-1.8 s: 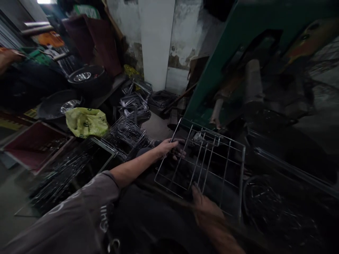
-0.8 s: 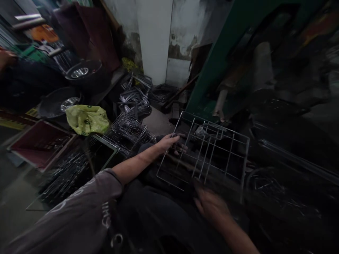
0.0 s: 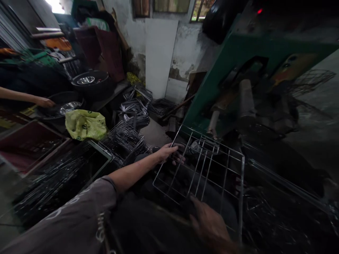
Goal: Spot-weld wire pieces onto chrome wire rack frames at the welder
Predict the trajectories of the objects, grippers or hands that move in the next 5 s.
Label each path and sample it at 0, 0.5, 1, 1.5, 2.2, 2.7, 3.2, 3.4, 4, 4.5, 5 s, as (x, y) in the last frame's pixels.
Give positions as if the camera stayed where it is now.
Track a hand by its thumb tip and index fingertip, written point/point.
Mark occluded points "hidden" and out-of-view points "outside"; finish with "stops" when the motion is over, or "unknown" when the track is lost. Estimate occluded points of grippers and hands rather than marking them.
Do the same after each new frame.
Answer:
chrome wire rack frame: (202, 178) (203, 176) (204, 175) (208, 173) (208, 175) (206, 174) (206, 174) (206, 174) (213, 168) (212, 165) (213, 164)
left hand: (179, 147)/(183, 147) (178, 146)/(183, 146) (179, 145)/(184, 145) (182, 143)/(187, 143) (182, 147)/(187, 146) (180, 147)/(185, 146) (180, 147)/(185, 146) (181, 147)/(186, 146) (186, 141)/(191, 142) stops
right hand: (195, 213)/(190, 197) (194, 211)/(188, 197) (194, 209)/(189, 195) (202, 206)/(196, 192) (198, 209)/(192, 197) (196, 209)/(193, 195) (197, 209)/(193, 195) (197, 208)/(193, 194) (201, 199)/(198, 186) (203, 197)/(199, 185) (204, 196)/(200, 184)

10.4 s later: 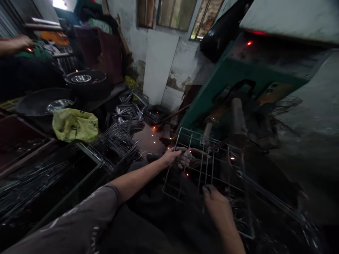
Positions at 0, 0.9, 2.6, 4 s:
chrome wire rack frame: (207, 176) (210, 158) (200, 129) (207, 129)
left hand: (183, 150)/(186, 149) (179, 140)/(183, 138) (182, 119)/(184, 118) (193, 147)/(186, 140)
right hand: (206, 187)/(203, 188) (220, 192)/(210, 181) (218, 151)/(218, 150) unknown

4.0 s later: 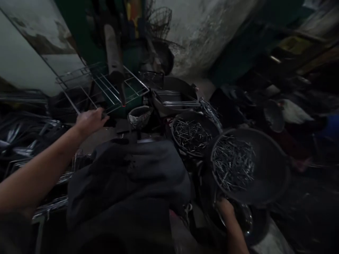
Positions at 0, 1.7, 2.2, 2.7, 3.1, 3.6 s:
chrome wire rack frame: (103, 88) (134, 130) (129, 131) (122, 129) (120, 126) (117, 121)
small metal wire piece: hidden hidden hidden (134, 125) (132, 122) (130, 116)
left hand: (107, 116)/(98, 114) (108, 147)/(107, 145) (105, 148)/(104, 146) (99, 147)/(98, 147) (98, 146)/(98, 145) (97, 140)/(96, 141)

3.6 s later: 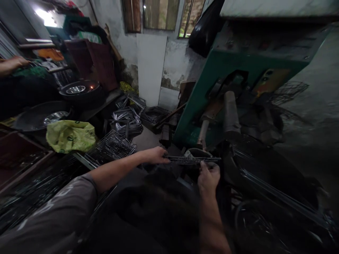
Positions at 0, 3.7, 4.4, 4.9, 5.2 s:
chrome wire rack frame: (192, 159) (188, 156) (198, 166) (207, 170) (208, 168)
left hand: (169, 162)/(165, 161) (172, 157)/(166, 157) (175, 162)/(168, 162) (179, 165)/(173, 164) (181, 164)/(176, 163)
right hand: (203, 160)/(208, 164) outside unknown

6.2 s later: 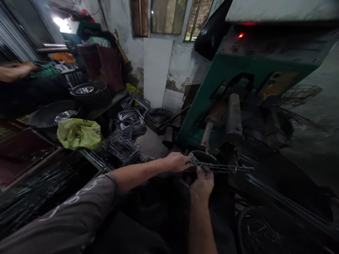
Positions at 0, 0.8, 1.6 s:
chrome wire rack frame: (220, 167) (221, 157) (220, 155)
small metal wire piece: (203, 167) (207, 158) (208, 157)
left hand: (193, 166)/(186, 164) (196, 158)/(190, 158) (199, 156)/(193, 157)
right hand: (199, 166)/(203, 168) (203, 158)/(208, 161) (205, 157)/(208, 160)

